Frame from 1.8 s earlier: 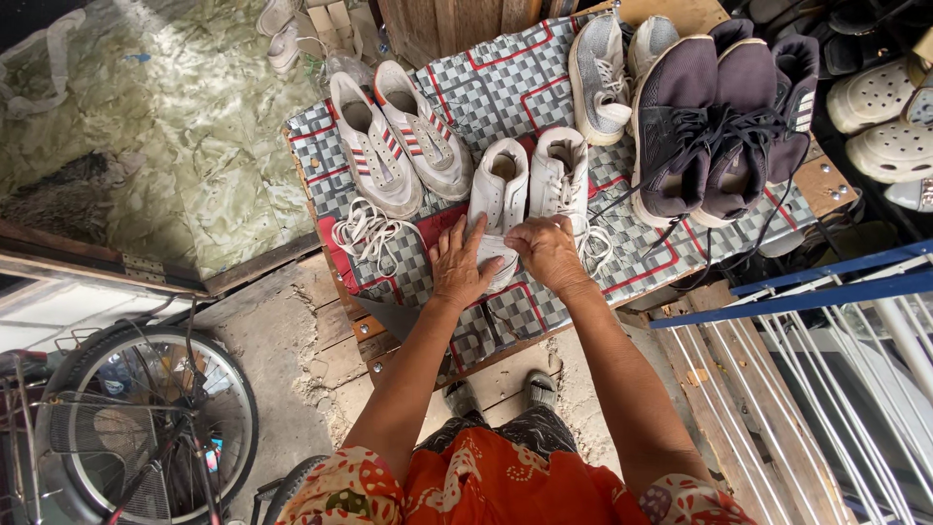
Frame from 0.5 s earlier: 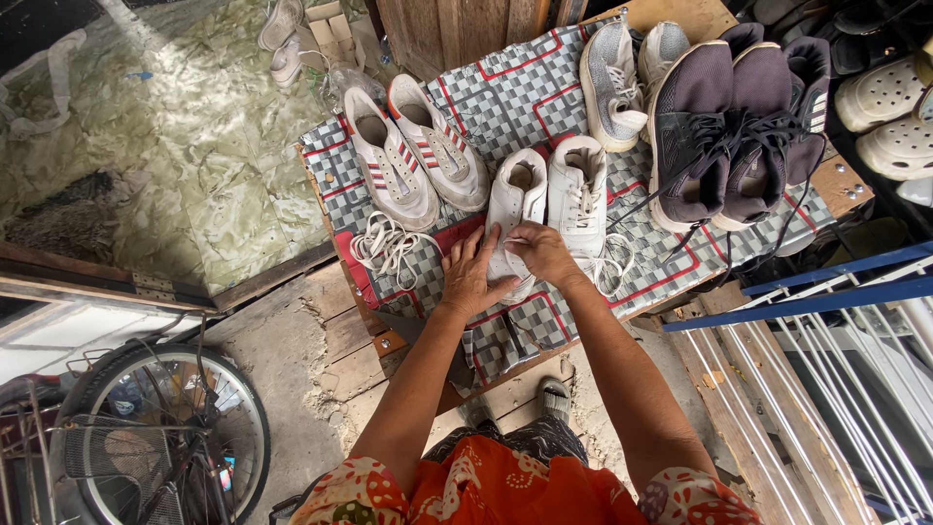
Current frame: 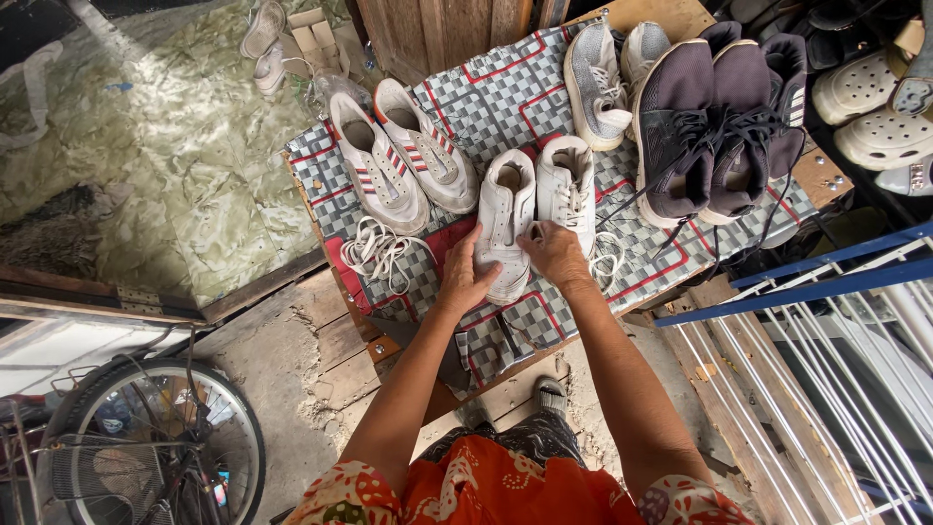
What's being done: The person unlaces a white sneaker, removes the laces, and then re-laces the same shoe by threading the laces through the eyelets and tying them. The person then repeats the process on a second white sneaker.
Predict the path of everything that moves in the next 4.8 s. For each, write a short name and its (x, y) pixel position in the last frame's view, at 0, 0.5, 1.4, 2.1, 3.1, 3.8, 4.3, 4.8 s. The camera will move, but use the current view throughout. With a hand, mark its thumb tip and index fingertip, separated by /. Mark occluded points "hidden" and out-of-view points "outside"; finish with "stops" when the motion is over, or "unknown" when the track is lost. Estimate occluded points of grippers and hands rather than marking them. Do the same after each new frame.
white sneaker: (504, 225) (509, 229) (487, 127) (494, 109) stops
white sneaker: (566, 198) (566, 198) (566, 198) (566, 198) (566, 198) (566, 198) (566, 198) (561, 161)
white shoelace: (602, 260) (604, 266) (566, 179) (512, 135) (506, 159) (539, 60) (529, 93) (529, 93)
left hand: (501, 269)/(477, 224) (505, 268)/(478, 235) (489, 177)/(460, 151) (497, 153)/(490, 138) (486, 160)/(497, 167) (500, 60)/(509, 53) (507, 100)/(503, 83) (516, 182)/(510, 164)
right hand: (520, 239)/(534, 235) (513, 241)/(536, 221) (498, 148)/(514, 136) (520, 74)/(510, 80) (545, 92)/(535, 96) (584, 42)/(575, 39) (562, 91)/(561, 85) (566, 125)/(562, 127)

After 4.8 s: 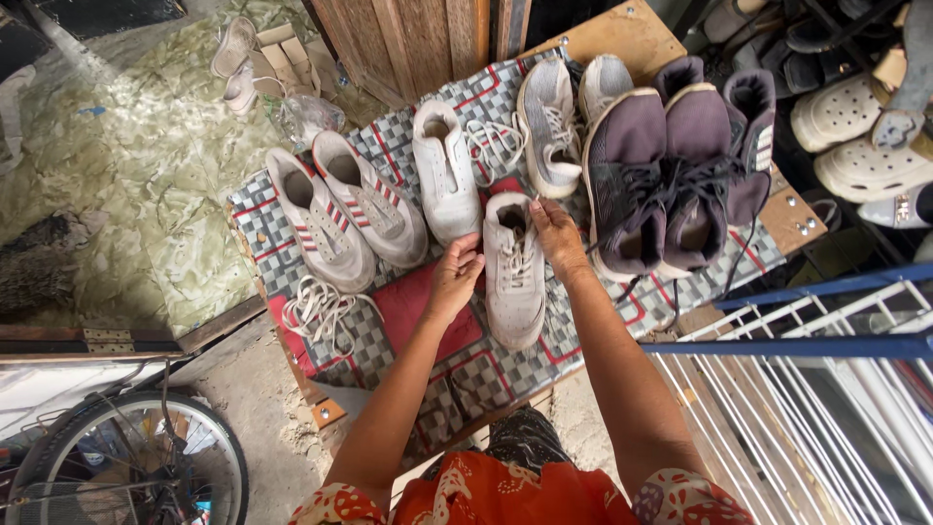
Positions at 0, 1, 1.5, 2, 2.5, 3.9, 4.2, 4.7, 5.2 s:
white sneaker: (513, 270) (485, 344) (481, 348) (481, 345) (484, 346) (487, 344) (491, 347) (499, 349) (501, 355)
white shoelace: (516, 261) (484, 340) (504, 306) (481, 345) (485, 348) (478, 366) (482, 370) (495, 356) (503, 352)
left hand: (483, 257)/(478, 237) (474, 316)/(470, 292) (470, 321)/(468, 295) (478, 313)/(476, 298) (473, 314)/(476, 298) (491, 347)/(489, 289) (494, 346)/(488, 290) (504, 356)/(494, 287) (506, 356)/(495, 294)
right hand: (533, 204)/(531, 201) (506, 298)/(506, 296) (596, 207)/(590, 218) (498, 308)/(499, 299) (538, 289)/(534, 291) (506, 324)/(498, 315) (508, 323)/(502, 314) (514, 312)/(514, 307) (532, 305)/(546, 308)

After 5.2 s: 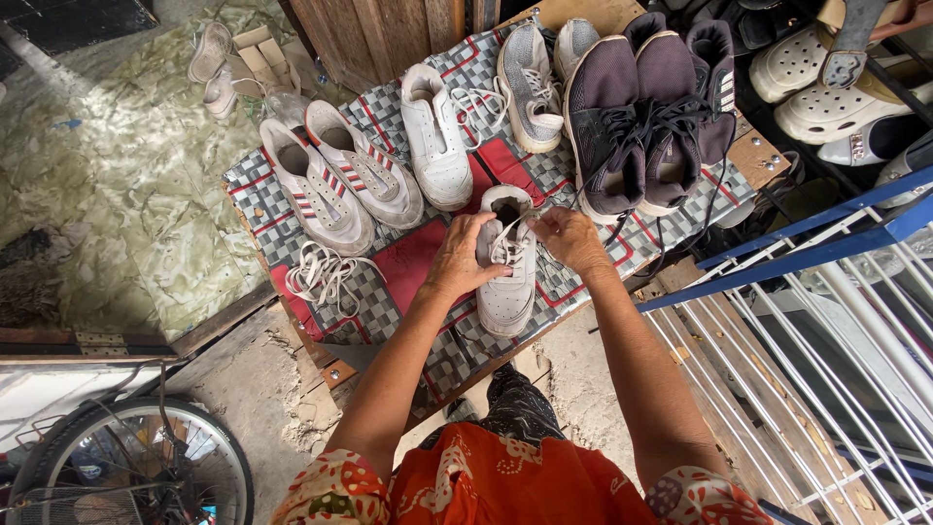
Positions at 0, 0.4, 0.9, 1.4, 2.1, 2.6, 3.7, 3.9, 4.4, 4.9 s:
white sneaker: (506, 261) (507, 263) (517, 261) (519, 261) (531, 244) (542, 235) (549, 234) (555, 234) stops
white shoelace: (509, 244) (508, 242) (521, 247) (522, 249) (530, 232) (536, 223) (542, 223) (543, 228) (546, 234) (544, 237)
left hand: (509, 273)/(493, 213) (509, 277)/(476, 218) (498, 257)/(477, 229) (501, 256)/(481, 225) (492, 243)/(481, 223) (507, 229)/(496, 220) (516, 219)/(506, 207) (533, 210)/(516, 192) (527, 211)/(519, 208) (526, 213)/(540, 202)
right hand: (528, 223)/(542, 228) (521, 233)/(522, 232) (537, 223)/(538, 229) (536, 239)/(539, 235) (560, 204)/(567, 199) (549, 193)/(547, 191) (552, 195)/(549, 198) (548, 204)/(546, 203) stops

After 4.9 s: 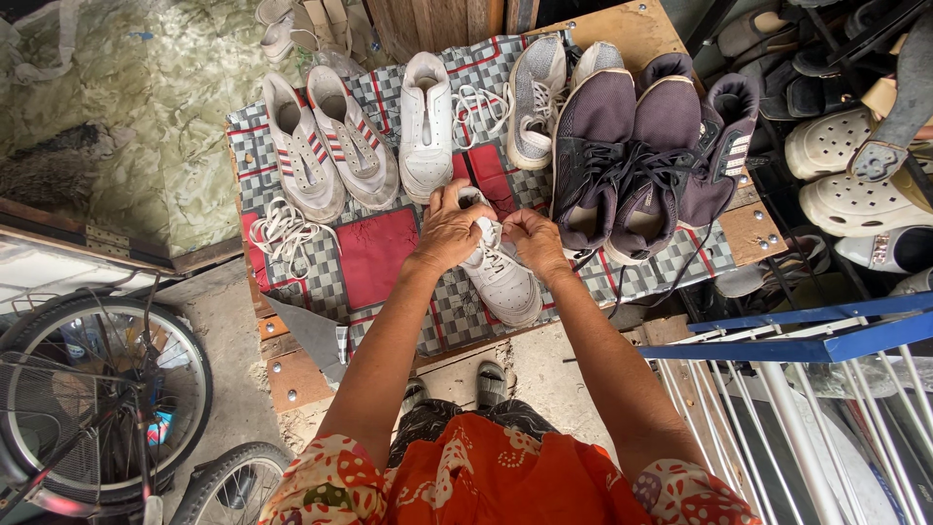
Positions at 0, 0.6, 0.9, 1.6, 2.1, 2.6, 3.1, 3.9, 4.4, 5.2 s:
white sneaker: (499, 261) (486, 258) (475, 258) (467, 258) (470, 257) (459, 255) (455, 265) (457, 266) (469, 262) (479, 258)
white shoelace: (496, 257) (489, 252) (480, 251) (465, 250) (462, 241) (458, 207) (452, 255) (451, 251) (463, 256) (478, 247)
left hand: (474, 229)/(492, 222) (463, 245)/(450, 218) (451, 271)/(442, 223) (433, 233)/(438, 216) (439, 236)/(439, 221) (439, 231)/(432, 225) (434, 230)/(427, 223) (435, 234)/(426, 226) (442, 233)/(436, 226) (450, 231)/(442, 224)
right hand: (510, 228)/(507, 229) (491, 232)/(502, 228) (483, 238)/(492, 238) (464, 233)/(469, 232) (496, 186)/(502, 179) (452, 245)/(445, 231) (461, 258)/(461, 256) (463, 237)/(463, 233) (454, 256)/(460, 236) (503, 224)/(496, 221)

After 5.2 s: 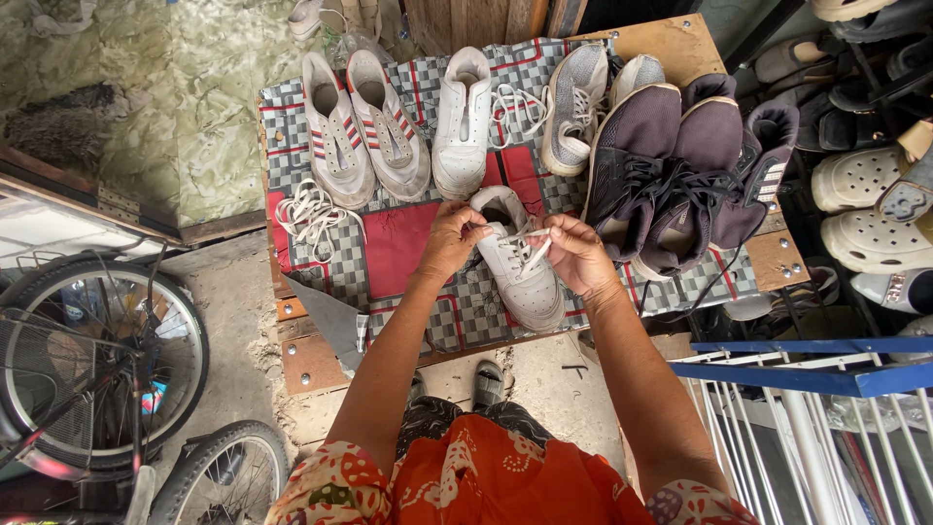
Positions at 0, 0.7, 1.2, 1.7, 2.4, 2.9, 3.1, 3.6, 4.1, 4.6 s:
white sneaker: (518, 260) (519, 265) (520, 264) (516, 264) (511, 265) (508, 264) (506, 269) (484, 256) (482, 259) (459, 258)
white shoelace: (525, 249) (518, 262) (520, 257) (518, 257) (518, 258) (511, 255) (506, 248) (527, 225) (481, 255) (459, 251)
left hand: (491, 230)/(483, 222) (491, 228)/(486, 223) (492, 232)/(486, 225) (491, 230)/(485, 219) (501, 247)/(493, 236) (485, 234)/(482, 233) (483, 226)/(480, 221) (473, 249)/(467, 231) (469, 247)/(465, 240) (444, 234)/(439, 231)
right hand: (553, 229)/(545, 225) (506, 247)/(505, 240) (508, 243)/(508, 238) (504, 235)/(507, 235) (512, 220)/(511, 218) (507, 221)/(508, 215) (505, 218)/(506, 217) (569, 202)/(580, 198) (487, 232)/(505, 214) (472, 229)/(481, 212)

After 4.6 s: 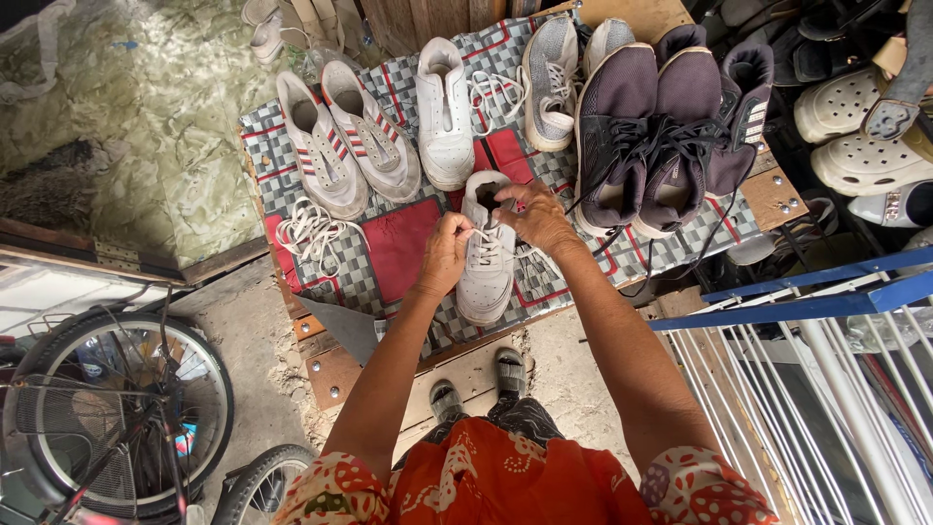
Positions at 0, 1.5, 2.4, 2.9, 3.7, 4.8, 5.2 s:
white shoelace: (488, 242) (470, 242) (476, 247) (470, 242) (476, 251) (483, 258) (484, 260)
left hand: (470, 228)/(465, 226) (459, 217)/(453, 217) (450, 226)/(445, 229) (438, 214)/(445, 219) (462, 242)/(458, 223) (467, 248)/(460, 215) (465, 255)/(449, 234)
right hand: (495, 218)/(499, 201) (474, 208)/(496, 206) (484, 218)/(493, 210) (484, 217)/(493, 213) (500, 240)/(498, 222) (489, 246)/(497, 246) (486, 237)/(493, 239)

